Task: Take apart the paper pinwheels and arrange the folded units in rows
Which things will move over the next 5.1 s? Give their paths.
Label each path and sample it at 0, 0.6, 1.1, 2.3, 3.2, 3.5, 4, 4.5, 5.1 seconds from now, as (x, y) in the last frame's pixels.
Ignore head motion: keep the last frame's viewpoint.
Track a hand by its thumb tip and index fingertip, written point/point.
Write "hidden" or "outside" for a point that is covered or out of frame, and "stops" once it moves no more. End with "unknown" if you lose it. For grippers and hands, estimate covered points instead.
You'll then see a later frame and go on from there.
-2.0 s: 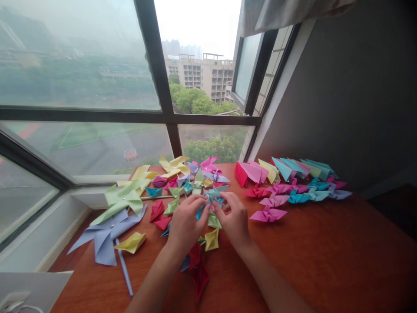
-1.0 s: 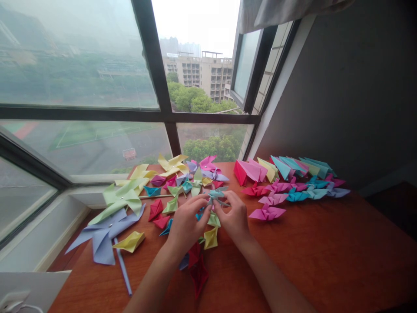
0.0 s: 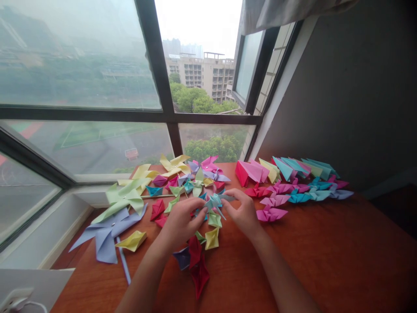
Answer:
light blue paper crane: (214, 201) (212, 206) (215, 210) (215, 203) (209, 193) (212, 194) (234, 186) (313, 215) (297, 212)
left hand: (206, 209)/(209, 213) (207, 211)/(208, 214) (210, 213)/(207, 220) (201, 204)/(196, 218) (203, 196)/(199, 206) (206, 200)/(204, 210) (207, 201)/(205, 212) stops
right hand: (222, 201)/(222, 197) (216, 210)/(211, 208) (226, 209)/(222, 212) (240, 191)/(237, 204) (227, 197)/(222, 196) (221, 200)/(222, 203) (244, 193)/(244, 198) (322, 224)/(325, 224) (303, 219)/(304, 218)

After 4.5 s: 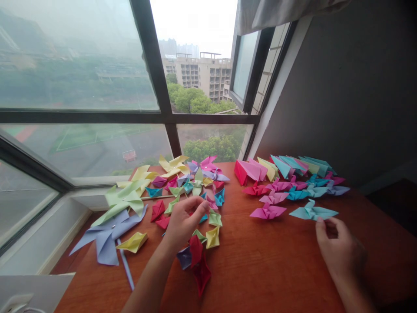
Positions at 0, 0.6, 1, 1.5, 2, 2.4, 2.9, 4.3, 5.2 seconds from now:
light blue paper crane: (311, 211) (296, 210) stops
light green paper crane: (198, 177) (198, 177) (198, 177) (198, 177) (198, 177) (198, 177) (197, 180) (209, 203) (214, 201)
left hand: (209, 203)/(208, 213) (207, 201)/(207, 212) (207, 201)/(206, 212) (205, 201)/(205, 212) (193, 196)/(191, 206) (192, 198)/(192, 206) (191, 196)/(192, 196) (207, 206)/(209, 210) (207, 204)/(205, 213)
right hand: (320, 220)/(323, 220) (302, 216)/(303, 215) (300, 214)/(301, 214) (301, 215)/(305, 211) (251, 206)/(248, 199) (207, 190)/(205, 187) (206, 185)/(204, 186) (216, 202)/(213, 205) (226, 195)/(222, 201)

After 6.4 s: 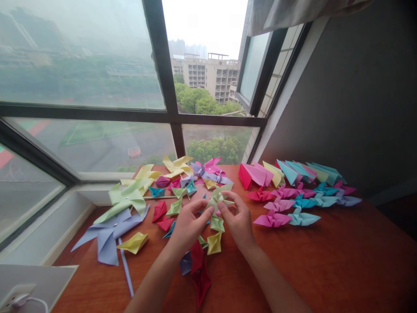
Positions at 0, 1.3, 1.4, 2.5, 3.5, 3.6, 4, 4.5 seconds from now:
light green paper crane: (217, 198) (215, 197) (215, 196) (213, 196) (303, 218) (310, 220) (337, 227) (326, 216)
left hand: (216, 209)/(219, 208) (211, 206)/(212, 209) (210, 204)/(210, 207) (210, 203)/(210, 207) (212, 203)/(217, 209) (212, 204)/(217, 209) (217, 207)/(219, 213) (216, 208)/(217, 213)
right hand: (220, 204)/(221, 195) (229, 199)/(230, 192) (231, 198)/(229, 193) (226, 203)/(224, 205) unknown

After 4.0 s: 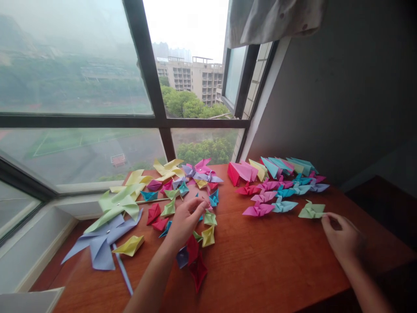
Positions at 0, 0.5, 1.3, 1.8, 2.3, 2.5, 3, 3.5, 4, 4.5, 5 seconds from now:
light green paper crane: (311, 210) (302, 203) stops
left hand: (208, 203)/(210, 209) (207, 204)/(209, 209) (207, 204)/(209, 209) (205, 204)/(207, 208) (205, 204)/(207, 208) (205, 205)/(208, 207) (203, 204)/(205, 207) (181, 193)/(182, 195) (174, 192)/(175, 194) (185, 197)/(187, 198) (187, 198)/(188, 201)
right hand: (325, 217)/(325, 216) (312, 208)/(312, 206) (309, 207)/(310, 207) (306, 208)/(308, 209) (308, 209)/(309, 210) (309, 209)/(309, 209) (308, 209)/(310, 210) (280, 202)/(278, 202) (221, 193)/(218, 197) (212, 176)/(214, 178) (221, 174)/(219, 178)

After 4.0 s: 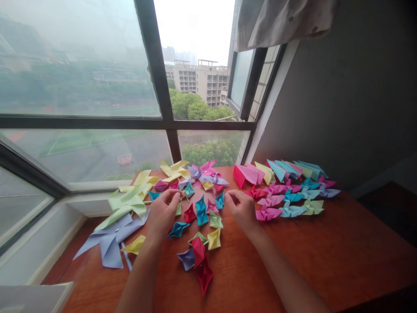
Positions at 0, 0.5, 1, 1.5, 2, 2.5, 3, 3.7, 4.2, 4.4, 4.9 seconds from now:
lavender paper crane: (213, 178) (210, 178) (217, 177) (211, 197) stops
left hand: (181, 193)/(182, 194) (192, 198)/(194, 199) (194, 199)/(195, 202) (208, 204)/(208, 210) (207, 204)/(206, 212) (210, 205)/(209, 213) stops
right hand: (228, 195)/(225, 199) (218, 178)/(220, 180) (228, 176)/(226, 179) (218, 209)/(216, 213) (216, 208)/(214, 207) stops

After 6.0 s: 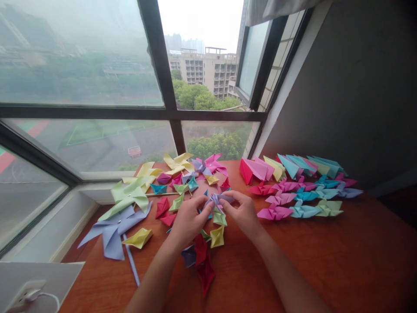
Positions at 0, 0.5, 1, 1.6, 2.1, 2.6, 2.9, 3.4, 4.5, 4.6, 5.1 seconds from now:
lavender paper crane: (216, 201) (218, 197) (217, 198) (215, 200) (216, 203) (218, 202) (219, 198) (221, 196) (218, 191) (217, 191) (226, 189)
left hand: (214, 203)/(214, 210) (213, 204)/(209, 211) (212, 204)/(209, 213) (210, 202)/(211, 207) (213, 205)/(213, 210) (212, 203)/(209, 211) (210, 201)/(207, 208) (206, 196)/(203, 207) (212, 197)/(210, 205) (213, 198)/(211, 205) (217, 201)/(216, 211)
right hand: (221, 201)/(220, 198) (221, 204)/(224, 210) (222, 204)/(224, 210) (220, 202)/(218, 204) (220, 205)/(218, 209) (233, 200)/(231, 203) (236, 192)/(234, 197) (243, 188)/(241, 196) (227, 196)/(227, 192) (227, 195)/(227, 192) (239, 192)/(238, 195)

